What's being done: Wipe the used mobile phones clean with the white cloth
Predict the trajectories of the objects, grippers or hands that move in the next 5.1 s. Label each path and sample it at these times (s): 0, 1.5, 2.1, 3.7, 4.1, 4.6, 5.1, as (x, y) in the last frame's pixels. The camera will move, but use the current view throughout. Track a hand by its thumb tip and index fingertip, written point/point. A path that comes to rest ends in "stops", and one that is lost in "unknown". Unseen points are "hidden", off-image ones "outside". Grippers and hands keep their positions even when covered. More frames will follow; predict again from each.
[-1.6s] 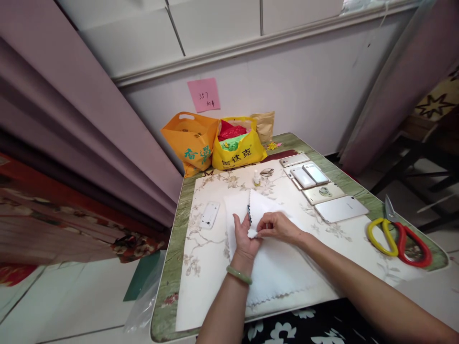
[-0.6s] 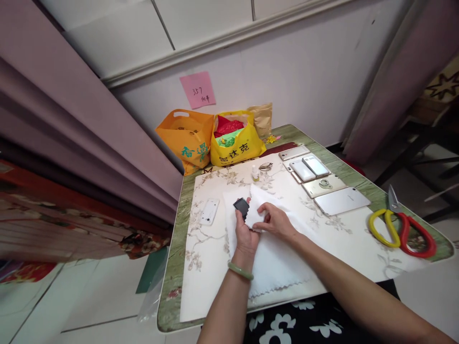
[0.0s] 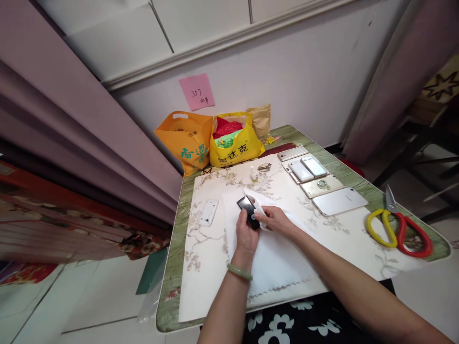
black keypad mobile phone: (248, 212) (250, 210) (249, 209) (252, 210) (251, 210) (251, 209) (259, 213)
left hand: (245, 209)/(250, 202) (252, 212)/(249, 205) (261, 214)/(255, 213) (264, 220)/(258, 214) (257, 217)/(255, 217) (253, 211)/(256, 214) (262, 212)/(263, 218)
right hand: (255, 215)/(263, 221) (256, 220)/(264, 222) (262, 207)/(265, 217) (259, 212)/(269, 220) (268, 196)/(270, 209) (265, 187)/(258, 194) (262, 193)/(265, 205)

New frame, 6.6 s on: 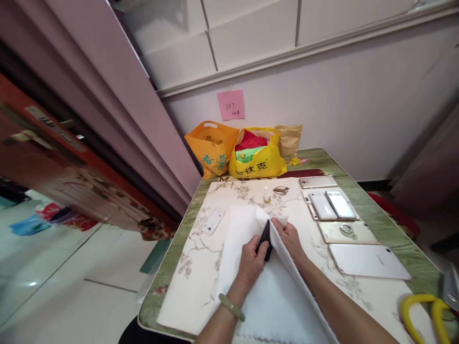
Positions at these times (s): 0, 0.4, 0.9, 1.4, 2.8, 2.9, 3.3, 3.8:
black keypad mobile phone: (265, 239) (263, 242) (262, 243) (261, 237) (263, 238) (260, 240) stops
left hand: (267, 243)/(265, 251) (271, 256)/(267, 253) (268, 251)/(265, 251) (265, 245)/(261, 246) (265, 245)/(263, 246) (265, 244)/(262, 245) (263, 243)/(263, 242) (264, 243)/(263, 246)
right hand: (272, 220)/(273, 230) (265, 232)/(269, 228) (272, 221)/(275, 236) (296, 212)/(278, 217) unknown

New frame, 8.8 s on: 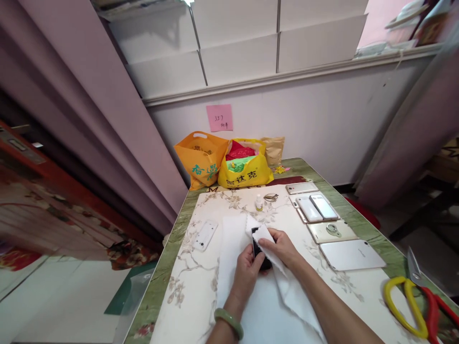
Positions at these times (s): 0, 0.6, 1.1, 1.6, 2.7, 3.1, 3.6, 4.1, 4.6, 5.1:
black keypad mobile phone: (259, 248) (262, 247) (263, 249) (261, 247) (255, 238) (248, 238) (265, 254) (259, 242) (256, 242) (263, 245)
left hand: (266, 254)/(264, 250) (266, 255)/(264, 254) (266, 259)/(265, 258) (262, 253)/(264, 255) (260, 249)/(259, 251) (250, 245)/(252, 250) (263, 255)/(262, 256) (265, 253)/(262, 257) (262, 250)/(261, 253) (269, 257)/(265, 261)
right hand: (260, 241)/(260, 241) (269, 229)/(269, 234) (268, 232)/(269, 235) (267, 232)/(266, 235) (259, 237)/(262, 245) (259, 243)/(261, 249) (268, 231)/(267, 232) (284, 220)/(274, 227) (259, 235)/(260, 244) (266, 232)/(265, 237)

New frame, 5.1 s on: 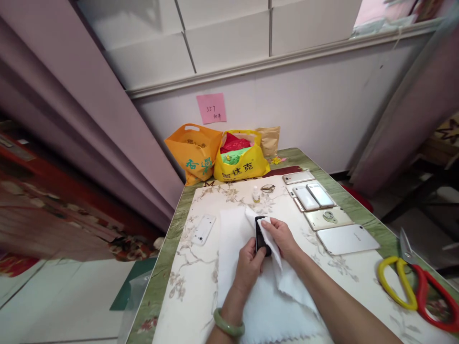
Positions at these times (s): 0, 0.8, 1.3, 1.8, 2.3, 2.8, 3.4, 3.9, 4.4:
black keypad mobile phone: (261, 236) (255, 235) (258, 235) (252, 239) (252, 237) (254, 233) (245, 239) (250, 242) (251, 242)
left hand: (267, 248)/(263, 251) (257, 241)/(258, 245) (251, 239)/(252, 246) (246, 237)/(250, 245) (250, 238)/(253, 236) (246, 238)/(250, 242) (247, 239)/(251, 244) (249, 240)/(254, 244) (251, 241)/(255, 244)
right hand: (263, 223)/(263, 228) (263, 221)/(262, 227) (281, 215)/(272, 223) unknown

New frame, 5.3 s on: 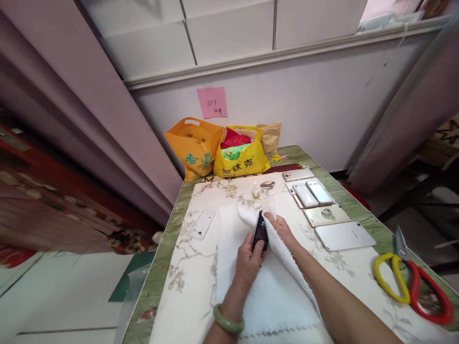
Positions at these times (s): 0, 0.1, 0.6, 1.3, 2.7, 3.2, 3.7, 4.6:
black keypad mobile phone: (260, 233) (255, 230) (253, 223) (251, 234) (255, 227) (260, 234) (260, 233) (266, 237)
left hand: (263, 241)/(262, 244) (259, 239)/(260, 241) (249, 235)/(247, 236) (247, 236)/(245, 243) (259, 238)/(258, 241) (263, 242)/(261, 248) (265, 243)/(261, 249) (263, 247)/(267, 232)

